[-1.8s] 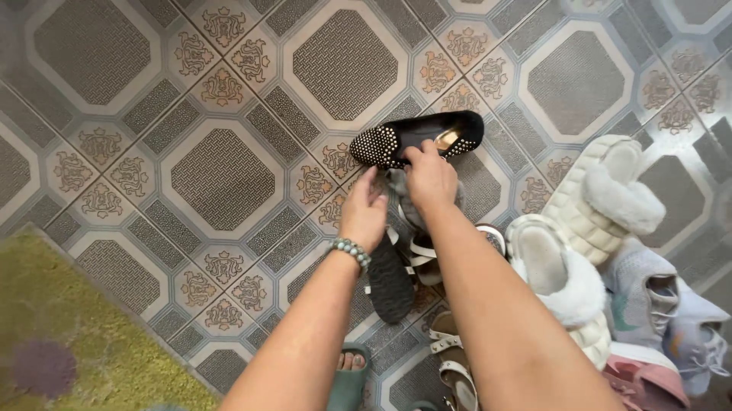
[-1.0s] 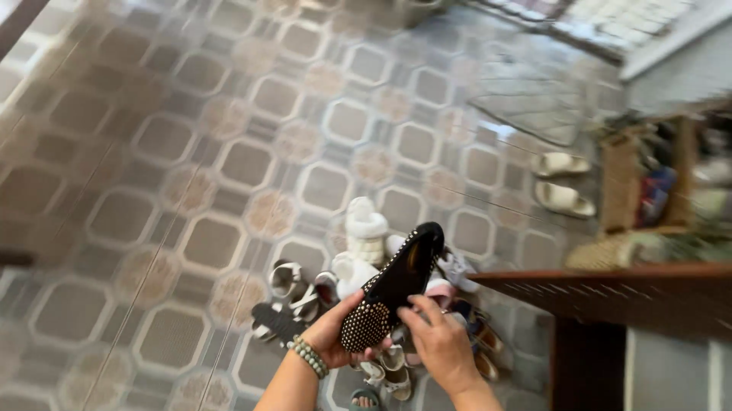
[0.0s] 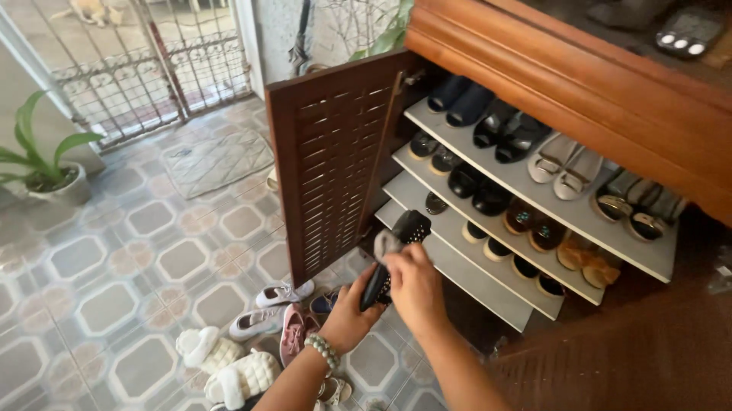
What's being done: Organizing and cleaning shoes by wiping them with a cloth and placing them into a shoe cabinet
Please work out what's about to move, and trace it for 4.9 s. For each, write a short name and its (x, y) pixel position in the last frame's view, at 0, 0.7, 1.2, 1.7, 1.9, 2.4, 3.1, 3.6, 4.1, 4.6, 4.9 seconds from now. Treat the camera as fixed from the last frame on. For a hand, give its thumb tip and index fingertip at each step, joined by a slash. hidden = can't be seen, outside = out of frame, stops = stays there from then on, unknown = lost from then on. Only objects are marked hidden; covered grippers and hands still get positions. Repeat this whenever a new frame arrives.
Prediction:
black studded flat shoe: (395, 253) (425, 230) (461, 206) (464, 193) (452, 186) (451, 182) (450, 216) (443, 227) (449, 247) (453, 229) (443, 235)
gray wiping cloth: (388, 247) (448, 241) (459, 219) (465, 221) (474, 239) (492, 245) (466, 257) (468, 231) (482, 209) (478, 229) (458, 217)
left hand: (381, 308)/(369, 267) (413, 281)/(409, 239) (435, 265)/(429, 226) (436, 202)/(467, 212) (429, 193)/(462, 204) (423, 191)/(456, 199) (470, 199)/(457, 180) (457, 228)/(446, 184) (474, 244)/(480, 215) (453, 228)/(462, 212) (441, 210)/(454, 211)
right hand: (391, 269)/(387, 258) (466, 212)/(465, 211) (469, 225)/(466, 206) (466, 235)/(472, 222) (471, 258)/(476, 244) (499, 241)/(494, 236) (473, 244)/(479, 244) (490, 253)/(483, 220) (495, 197)/(496, 188) (487, 203)/(480, 200) (461, 215)/(457, 202)

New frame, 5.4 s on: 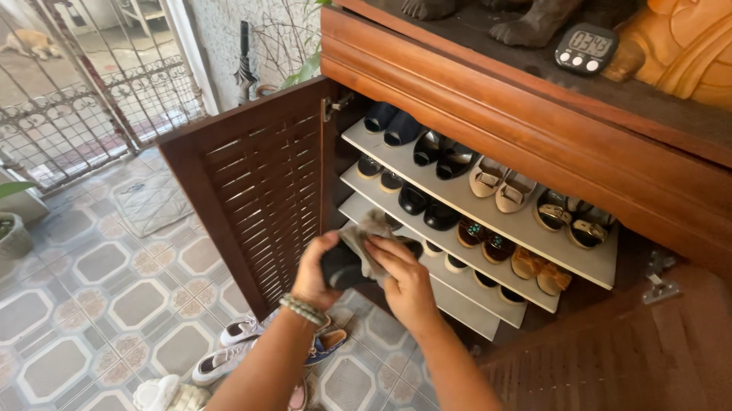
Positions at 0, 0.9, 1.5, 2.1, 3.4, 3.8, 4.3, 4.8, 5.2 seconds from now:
black studded flat shoe: (357, 263) (374, 218) (356, 238) (363, 252) (394, 267) (401, 247) (403, 238) (408, 228) (410, 223)
gray wiping cloth: (369, 241) (392, 235) (406, 313) (402, 316) (380, 325) (387, 289) (408, 281) (403, 268) (404, 267)
left hand: (333, 234)/(343, 234) (318, 238)/(338, 224) (297, 213)/(319, 217) (297, 208)/(320, 212) (383, 294)/(376, 274) (389, 260)/(386, 247) (383, 236)/(395, 224) (389, 230)/(400, 218) (391, 232)/(399, 221)
right hand: (391, 271)/(369, 243) (389, 250)/(391, 230) (432, 270)/(409, 277) (438, 267)/(405, 272) (387, 299)/(387, 297) (395, 266)/(396, 263) (387, 262)/(399, 247) (395, 243)/(405, 230) (397, 241)/(406, 226)

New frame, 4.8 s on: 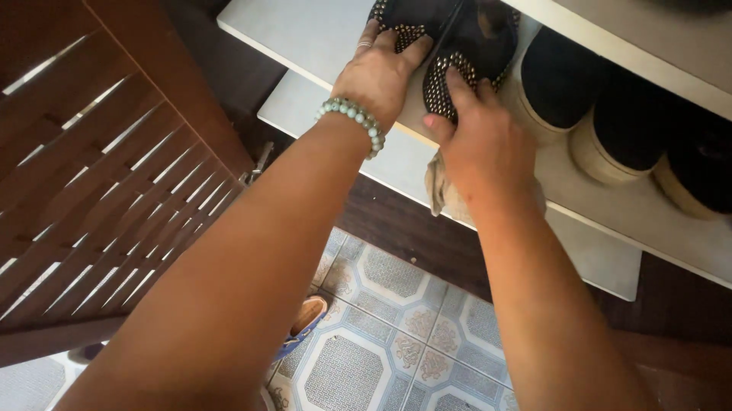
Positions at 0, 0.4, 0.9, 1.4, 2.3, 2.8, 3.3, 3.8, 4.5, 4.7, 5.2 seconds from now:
black studded flat shoe: (471, 55) (471, 39) (459, 65) stops
black studded flat shoe: (409, 23) (405, 22) (392, 29) stops
gray wiping cloth: (455, 192) (452, 185) (413, 301) outside outside outside hidden hidden outside hidden hidden
left hand: (397, 78)/(427, 33) (403, 85)/(427, 42) (285, 340)/(287, 282) outside outside outside outside outside outside outside unknown
right hand: (426, 118)/(453, 68) (426, 109)/(452, 57) (396, 243)/(443, 183) outside outside outside outside outside outside unknown

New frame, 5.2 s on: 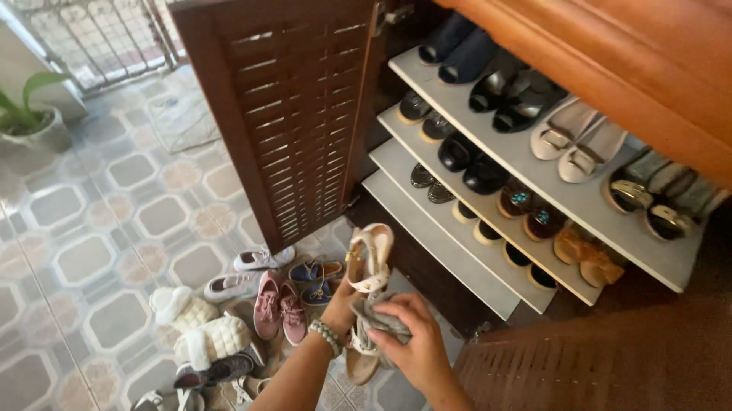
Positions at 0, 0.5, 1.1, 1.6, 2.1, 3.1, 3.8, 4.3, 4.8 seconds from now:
gray wiping cloth: (383, 319) (392, 253) (374, 329) (383, 368) (405, 332) (407, 195) (407, 209) (407, 198) (382, 239)
white studded strap sandal: (366, 299) (369, 276) (344, 257) (357, 246) (393, 259) (386, 257) (365, 267) (368, 261) (364, 249)
left hand: (371, 283)/(370, 264) (370, 258)/(378, 244) (347, 249)/(360, 237) (360, 232)/(374, 224) (385, 230)/(399, 234) (381, 215)/(393, 215) (362, 229)/(381, 230) (356, 220)/(385, 232) (345, 215)/(377, 225)
right hand: (371, 333)/(378, 309) (399, 260)/(405, 256) (371, 288)/(373, 280) (360, 307)/(364, 301) (388, 302)/(414, 279) (401, 226)/(400, 207) (403, 240)/(403, 217) (400, 237)/(390, 211) (411, 275)/(383, 252)

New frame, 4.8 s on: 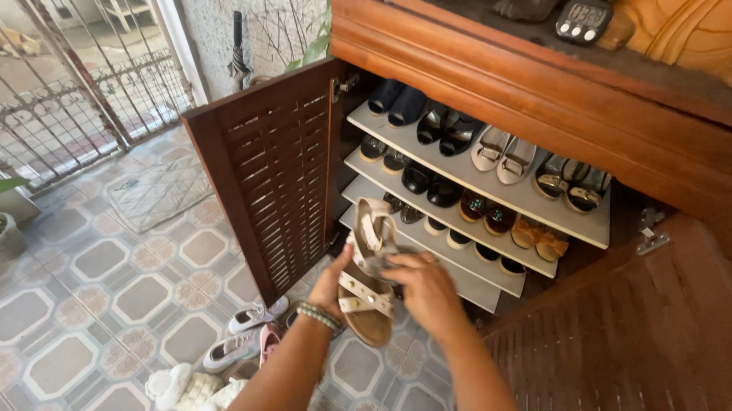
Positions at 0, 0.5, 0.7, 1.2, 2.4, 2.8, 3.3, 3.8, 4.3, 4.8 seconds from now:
gray wiping cloth: (384, 258) (386, 342) (362, 352) (353, 332) (362, 227) (368, 224) (412, 246) (447, 265) (432, 271) (361, 298)
white studded strap sandal: (369, 272) (339, 253) (340, 254) (354, 257) (356, 189) stops
black slip-on with white sole: (436, 225) (436, 225) (436, 225) (436, 225) (436, 225) (436, 225) (436, 225) (436, 234) (428, 234) (364, 257)
left hand: (348, 247)/(374, 250) (313, 237)/(341, 241) (315, 235)/(347, 243) (342, 287)/(333, 276) (350, 202)/(347, 196) (356, 199)/(355, 193) (396, 218)/(397, 206) (440, 228)/(423, 222) (420, 244)/(411, 238) (344, 283)/(342, 271)
right hand: (414, 281)/(388, 268) (376, 309)/(374, 300) (357, 312)/(348, 305) (359, 292)/(353, 290) (360, 208)/(367, 198) (365, 202)/(370, 189) (418, 224)/(429, 215) (461, 242)/(470, 240) (455, 249)/(456, 253) (367, 277)/(376, 272)

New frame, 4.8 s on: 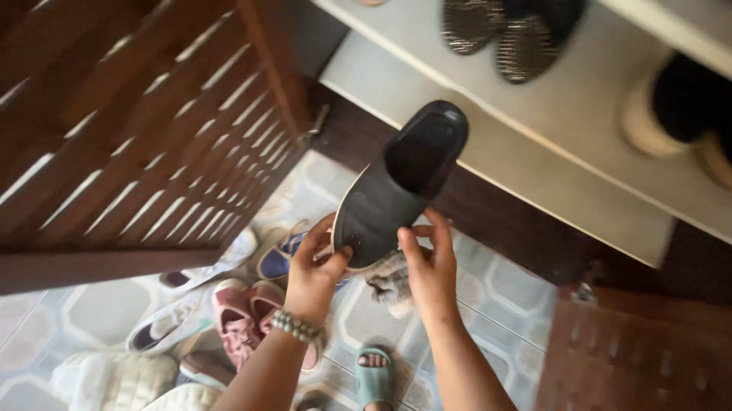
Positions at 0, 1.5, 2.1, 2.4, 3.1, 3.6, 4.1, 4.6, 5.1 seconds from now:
black studded flat shoe: (533, 40) (533, 40) (533, 40) (533, 40) (533, 40) (533, 40) (533, 40) (539, 24) (553, 48)
black studded flat shoe: (472, 23) (472, 23) (472, 23) (472, 23) (472, 23) (472, 23) (472, 23) outside (501, 12)
gray wiping cloth: (391, 281) (431, 179) (605, 187) (590, 205) (376, 316) (387, 187) (394, 145) (484, 118) (525, 145)
black slip-on with white sole: (398, 186) (360, 59) stops
black slip-on with white sole: (675, 105) (675, 105) (690, 109) (689, 118) (414, 195) (412, 104) (410, 68) (401, 78) (401, 78)
left hand: (349, 249)/(340, 215) (402, 156)/(399, 153) (647, 111)/(612, 74) (630, 139)/(588, 105) (375, 270)/(361, 230) (389, 139)/(374, 120) (391, 90)/(381, 79) (479, 37)/outside (510, 74)/(514, 40)
right hand: (404, 231)/(425, 209) (449, 135)/(455, 123) (692, 115)/(674, 105) (666, 146)/(642, 145) (403, 265)/(411, 246) (409, 143)/(402, 143) (414, 83)/(409, 90) (504, 61)/(539, 29) (518, 91)/(557, 37)

